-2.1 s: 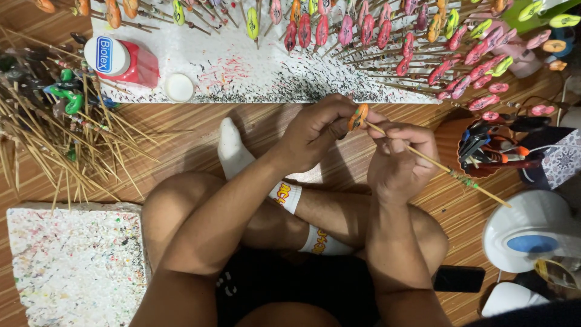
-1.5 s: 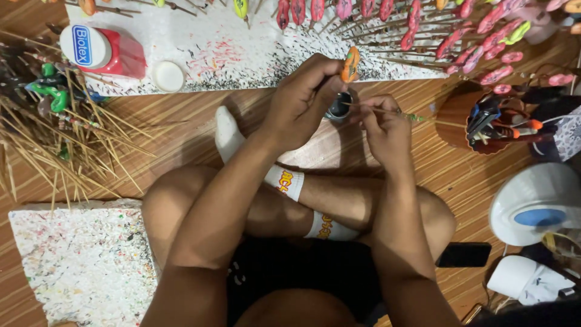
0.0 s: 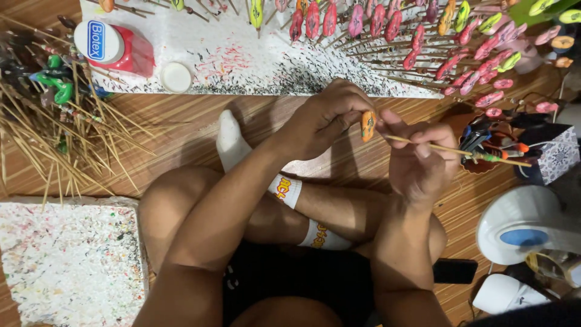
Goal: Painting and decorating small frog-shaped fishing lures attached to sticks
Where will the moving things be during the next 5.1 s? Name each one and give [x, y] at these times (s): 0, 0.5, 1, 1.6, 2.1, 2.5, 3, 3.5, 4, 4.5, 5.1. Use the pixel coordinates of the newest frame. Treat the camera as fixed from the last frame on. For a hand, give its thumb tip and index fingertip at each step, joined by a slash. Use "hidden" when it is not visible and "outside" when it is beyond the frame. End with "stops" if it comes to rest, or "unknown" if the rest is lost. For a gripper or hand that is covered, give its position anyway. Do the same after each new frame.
orange frog lure on a stick: [368, 125] [364, 125] [365, 125] [371, 116] [305, 71] [251, 34] [259, 23] [263, 21] [264, 17] [272, 19] [286, 15]
wooden painting stick with green band: [457, 151] [454, 151] [454, 151] [457, 148] [433, 126] [391, 116] [386, 112] [386, 113] [394, 117] stops
left hand: [360, 114]/[373, 122] [359, 113]/[369, 123] [359, 112]/[368, 123] [359, 108]/[371, 112] [290, 85]/[297, 69] [250, 59]/[246, 39] [256, 47]/[250, 26] [257, 43]/[251, 27] [256, 40]/[257, 27] [267, 42]/[262, 29] [272, 56]/[267, 43]
right hand: [421, 148]/[416, 141] [410, 147]/[405, 142] [408, 145]/[404, 141] [432, 135]/[426, 125] [399, 101]/[396, 91] [360, 89]/[353, 79] [357, 91]/[349, 80] [355, 91]/[347, 81] [363, 95]/[354, 85] [369, 95]/[363, 86] [368, 93]/[367, 88]

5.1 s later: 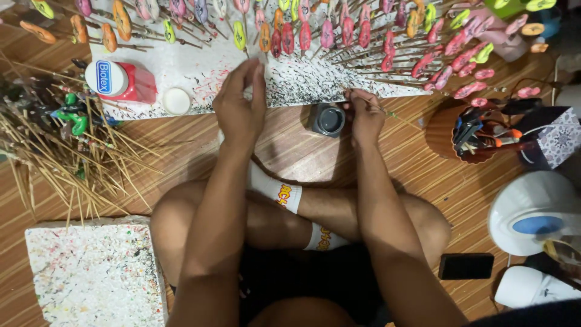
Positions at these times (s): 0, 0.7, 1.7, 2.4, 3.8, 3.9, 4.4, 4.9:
wooden painting stick with green band: [383, 112] [395, 109] [397, 116] [398, 126] [367, 151] [370, 149] [372, 144] [371, 142]
small jar of black paint: [328, 119] [328, 119] [328, 119] [328, 119] [349, 115] [348, 115] [353, 108] [352, 109]
left hand: [259, 71]/[253, 61] [314, 110]/[315, 92] [315, 132]/[323, 98] [329, 135]/[326, 95] [327, 141]/[320, 89] [329, 143]/[321, 88] [327, 137]/[321, 88] [331, 133]/[322, 87]
right hand: [356, 96]/[354, 92] [366, 93]/[363, 100] [373, 97]/[373, 94] [377, 98]/[367, 88] [336, 127]/[359, 99] [334, 128]/[355, 99] [338, 120]/[361, 93] [337, 121]/[360, 93]

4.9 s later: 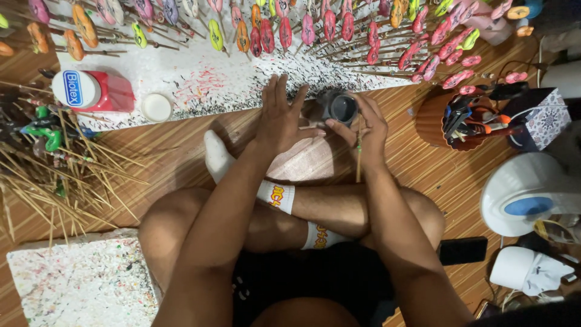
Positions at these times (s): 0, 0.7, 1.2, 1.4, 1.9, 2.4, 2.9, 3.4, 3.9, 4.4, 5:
wooden painting stick with green band: [360, 144] [352, 143] [356, 144] [355, 145] [351, 142] [352, 137] [389, 118] [410, 118] [394, 119] [389, 116] [389, 117]
small jar of black paint: [340, 107] [333, 110] [334, 112] [333, 112] [328, 113] [329, 111] [321, 112] stops
left hand: [319, 133]/[307, 86] [320, 135]/[307, 85] [319, 142]/[308, 85] [318, 140]/[308, 86] [320, 139]/[309, 86] [314, 132]/[314, 92] [306, 133]/[307, 92] [311, 133]/[309, 91] [326, 135]/[319, 93] stops
right hand: [325, 123]/[347, 93] [320, 126]/[339, 95] [321, 128]/[340, 99] [320, 127]/[341, 97] [317, 131]/[333, 98] [318, 130]/[333, 94] [364, 101]/[358, 87] [384, 98]/[372, 90] [357, 118]/[351, 118] stops

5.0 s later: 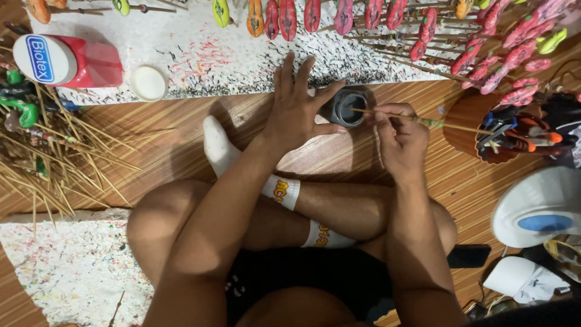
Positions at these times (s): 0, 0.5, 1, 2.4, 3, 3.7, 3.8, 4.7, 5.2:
wooden painting stick with green band: [422, 121] [430, 110] [420, 111] [210, 203] [88, 256] [85, 243] [83, 240] [433, 165] [409, 142]
light pink frog lure on a stick: hidden hidden hidden outside outside outside outside [297, 167] [371, 136]
left hand: [345, 129]/[343, 82] [344, 130]/[344, 84] [342, 134]/[339, 83] [103, 260]/[137, 228] [131, 281]/[141, 279] [92, 323]/[92, 310] outside/[75, 313] [304, 141]/[323, 128] [340, 137]/[353, 113]
right hand: [378, 117]/[373, 113] [403, 88]/[404, 85] [398, 91]/[396, 92] [181, 206]/[175, 197] [85, 281]/[85, 280] [76, 267]/[74, 267] [63, 265]/[62, 262] [389, 139]/[374, 129] [377, 134]/[375, 132]

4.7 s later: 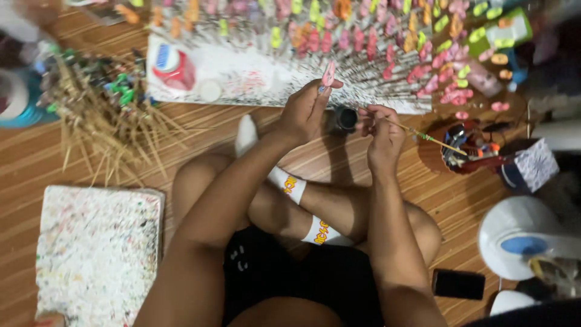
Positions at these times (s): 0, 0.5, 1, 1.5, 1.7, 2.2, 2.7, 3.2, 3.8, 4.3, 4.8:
wooden painting stick with green band: [414, 132] [397, 131] [397, 129] [397, 128] [397, 128] [444, 129] [433, 132] [430, 132] [430, 133] [441, 135] [400, 127]
light pink frog lure on a stick: [329, 74] [371, 59] [369, 53] [366, 52] [368, 53] [372, 70] [368, 76] [363, 79] [362, 76] [361, 69] [357, 65]
left hand: [326, 92]/[339, 86] [350, 95]/[358, 80] [353, 86]/[365, 80] [352, 84]/[361, 85] [354, 85]/[364, 85] [361, 96]/[368, 97] [360, 99]/[364, 105] [359, 99]/[364, 105] [359, 96]/[364, 104] [353, 88]/[361, 96] [349, 85]/[359, 89]
right hand: [382, 113]/[371, 108] [373, 125]/[372, 124] [369, 124]/[368, 119] [366, 122]/[364, 119] [366, 121]/[366, 116] [422, 117]/[413, 116] [400, 115]/[400, 111] [396, 114]/[397, 111] [392, 113]/[393, 112] [419, 116]/[406, 108] [371, 123]/[369, 119]

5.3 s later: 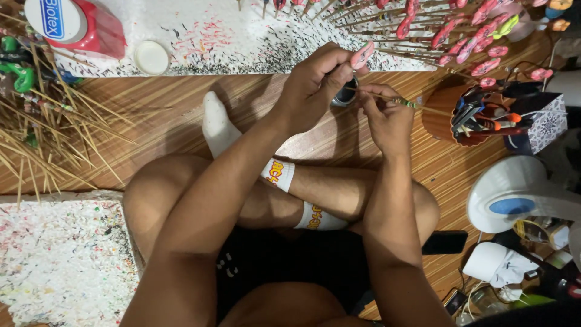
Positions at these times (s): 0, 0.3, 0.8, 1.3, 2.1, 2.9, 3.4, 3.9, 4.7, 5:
wooden painting stick with green band: [398, 100] [435, 105] [450, 120] [447, 119] [443, 119] [376, 123] [393, 97] [383, 96] stops
light pink frog lure on a stick: [362, 55] [366, 70] [362, 95] [357, 95] [363, 96] [379, 54] [336, 27] [337, 23] stops
left hand: [349, 70]/[359, 68] [352, 76]/[366, 70] [356, 83]/[367, 100] [355, 84]/[361, 103] [356, 83]/[363, 100] [360, 72]/[360, 56] [321, 43]/[325, 37] [324, 35]/[328, 28] [326, 29]/[331, 21] [326, 29]/[328, 22]
right hand: [363, 96]/[362, 91] [389, 90]/[387, 88] [412, 113]/[408, 107] [402, 113]/[400, 108] [412, 106]/[410, 98] [355, 68]/[352, 70] [371, 59]/[364, 49] [368, 62]/[356, 53] [370, 57]/[354, 49] [370, 58]/[353, 51]

